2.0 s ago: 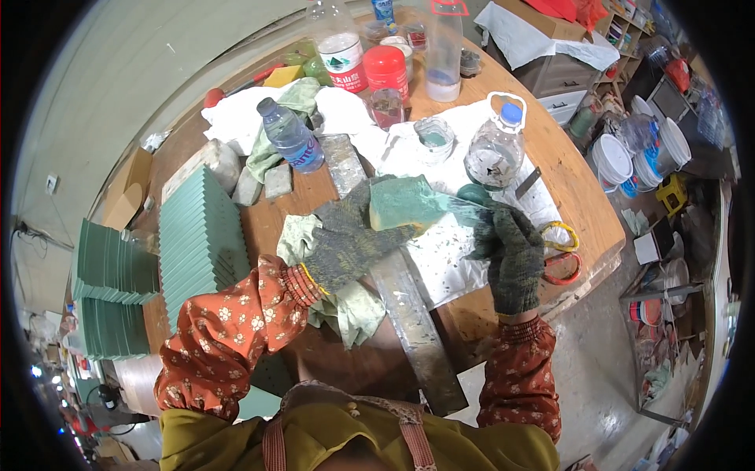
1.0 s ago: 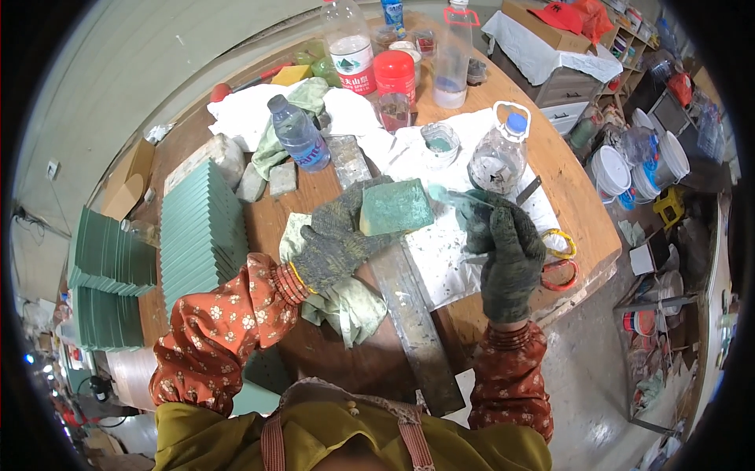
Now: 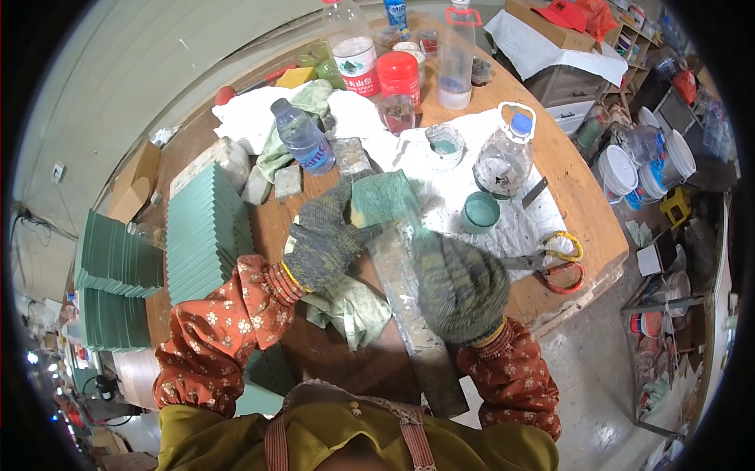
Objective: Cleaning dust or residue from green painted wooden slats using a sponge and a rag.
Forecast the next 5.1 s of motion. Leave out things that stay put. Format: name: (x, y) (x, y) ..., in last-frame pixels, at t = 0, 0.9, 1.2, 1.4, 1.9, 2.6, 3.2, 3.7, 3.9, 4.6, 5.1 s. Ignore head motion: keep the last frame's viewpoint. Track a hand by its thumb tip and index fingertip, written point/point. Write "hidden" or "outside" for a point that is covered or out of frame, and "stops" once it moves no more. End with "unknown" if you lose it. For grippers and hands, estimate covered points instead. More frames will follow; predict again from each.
yellow sponge with green paint: (383, 199) (409, 201) (416, 205) (412, 201) (418, 206) (404, 198) (408, 198) (410, 218) (405, 221) (374, 206) (318, 186)
small paint-coated spoon: (414, 220) (500, 205) (477, 208) (471, 231) (418, 220) (411, 220) (477, 220) (468, 206) (428, 244) hidden hidden
left hand: (386, 225)/(373, 182) (421, 227)/(416, 187) (424, 232)/(411, 190) (420, 226)/(402, 183) (413, 227)/(403, 178) (406, 223)/(396, 177) (410, 224)/(399, 176) (410, 239)/(412, 199) (407, 243)/(409, 207) (375, 230)/(375, 192) (323, 207)/(316, 165)
right hand: (416, 273)/(425, 236) (526, 214)/(526, 202) (517, 224)/(509, 209) (460, 273)/(473, 243) (429, 276)/(435, 244) (422, 289)/(430, 249) (458, 270)/(466, 239) (512, 217)/(494, 206) (451, 287)/(444, 260) (479, 229)/(478, 201) (447, 138)/(463, 106)

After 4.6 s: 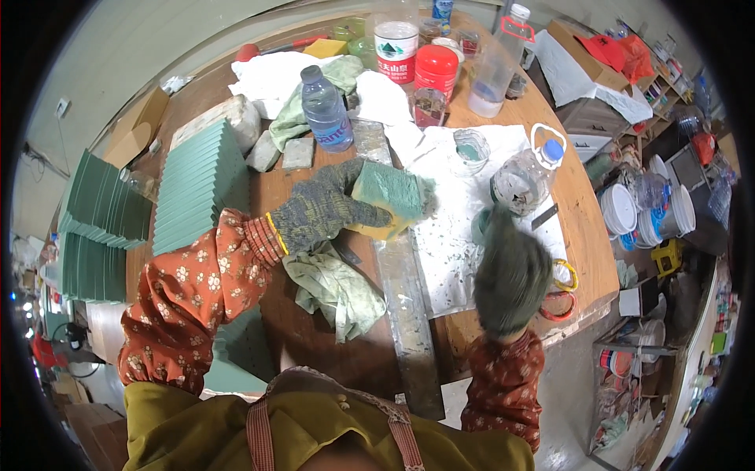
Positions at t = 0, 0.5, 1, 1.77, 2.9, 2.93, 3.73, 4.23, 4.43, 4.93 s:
yellow sponge with green paint: (389, 197) (336, 163) (333, 133) (338, 57) (250, 87) (253, 84) (315, 61) (241, 95) (306, 74) (227, 103)
left hand: (387, 222)/(393, 181) (339, 187)/(337, 140) (292, 164)/(321, 121) (208, 250)/(206, 232) (251, 239)/(238, 226) (250, 239)/(238, 226) (245, 240)/(237, 227) stops
right hand: (494, 243)/(500, 215) (477, 143)/(499, 115) (354, 180)/(356, 145) (344, 56)/(351, 46) (258, 90)/(239, 70) (261, 89)/(243, 69) (316, 73)/(314, 43) (243, 107)/(235, 79) (308, 84)/(303, 56) (235, 110)/(219, 85)

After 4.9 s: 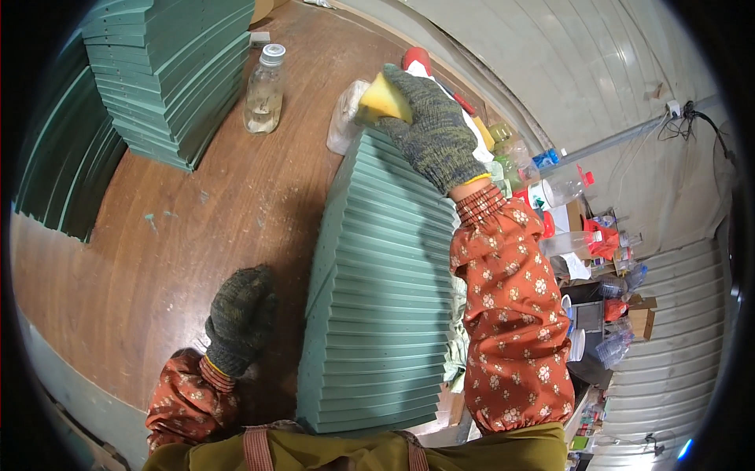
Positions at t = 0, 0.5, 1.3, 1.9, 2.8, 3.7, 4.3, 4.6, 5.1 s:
yellow sponge with green paint: (383, 100) (443, 131) (398, 120) (462, 157) (421, 143) (399, 151) (391, 138) (481, 198) (409, 169)
right hand: (386, 119)/(397, 69) (441, 147)/(454, 106) (400, 141)/(408, 92) (454, 173)/(468, 131) (424, 164)/(430, 115) (409, 169)/(408, 124) (404, 163)/(404, 113) (477, 211)/(490, 180) (421, 182)/(416, 150)

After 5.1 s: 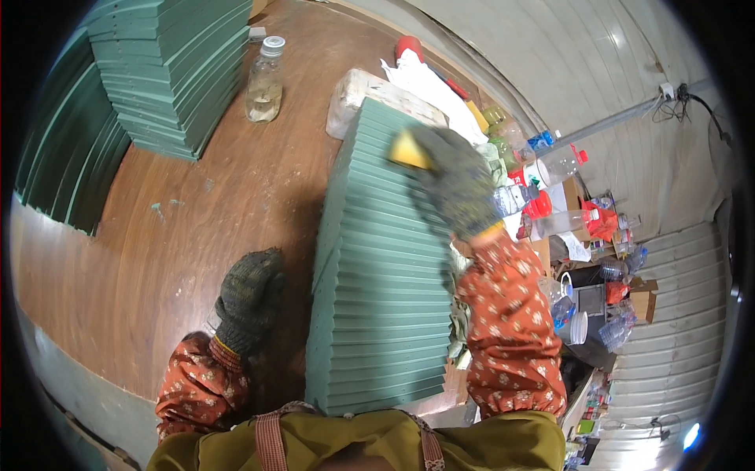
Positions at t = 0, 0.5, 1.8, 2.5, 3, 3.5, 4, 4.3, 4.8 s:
yellow sponge with green paint: (408, 150) (377, 137) (464, 179) (467, 189) (452, 194) (394, 168) (474, 194) (484, 208) (500, 201)
left hand: (277, 279)/(279, 260) (279, 277)/(284, 261) (281, 276)/(285, 262) (278, 279)/(279, 263) (280, 277)/(282, 259) (283, 276)/(287, 260) (282, 276)/(284, 261) (281, 277)/(282, 261) (301, 314)/(305, 280)
right hand: (420, 162)/(414, 131) (385, 159)/(389, 110) (458, 196)/(475, 154) (464, 206)/(478, 168) (464, 208)/(455, 170) (415, 188)/(406, 143) (472, 210)/(488, 174) (484, 224)/(494, 191) (497, 216)/(513, 185)

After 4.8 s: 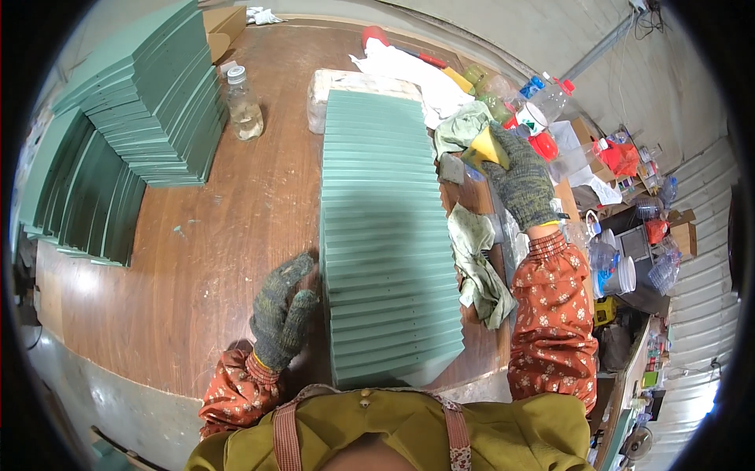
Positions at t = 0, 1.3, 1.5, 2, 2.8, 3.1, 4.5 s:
yellow sponge with green paint: (485, 147) (436, 100) (373, 98) (379, 126) (423, 142) (346, 153) (364, 159)
left hand: (307, 292)/(307, 262) (326, 302)/(321, 271) (324, 300)/(320, 269) unknown
right hand: (487, 163)/(493, 128) (435, 115)/(435, 85) (378, 111)/(371, 72) (382, 140)/(376, 94) (437, 156)/(425, 111) (369, 169)/(343, 124) (382, 179)/(364, 130)

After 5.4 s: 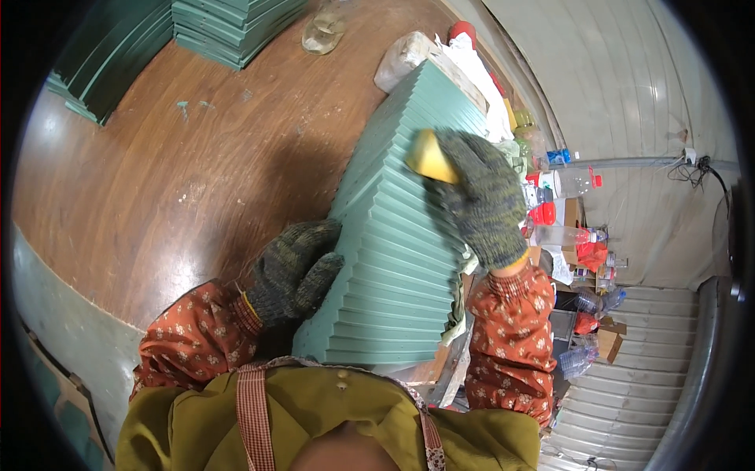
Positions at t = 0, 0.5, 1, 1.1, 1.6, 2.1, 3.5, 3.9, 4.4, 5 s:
yellow sponge with green paint: (429, 157) (493, 183) (514, 180) (514, 182) (512, 183) (461, 154) (433, 189) (449, 183) (510, 245) (495, 246)
right hand: (444, 176)/(441, 134) (496, 197)/(513, 160) (535, 184)/(527, 154) (537, 186)/(529, 156) (518, 197)/(524, 158) (450, 172)/(477, 129) (435, 196)/(455, 176) (436, 193)/(472, 157) (499, 243)/(524, 227) (484, 248)/(510, 231)

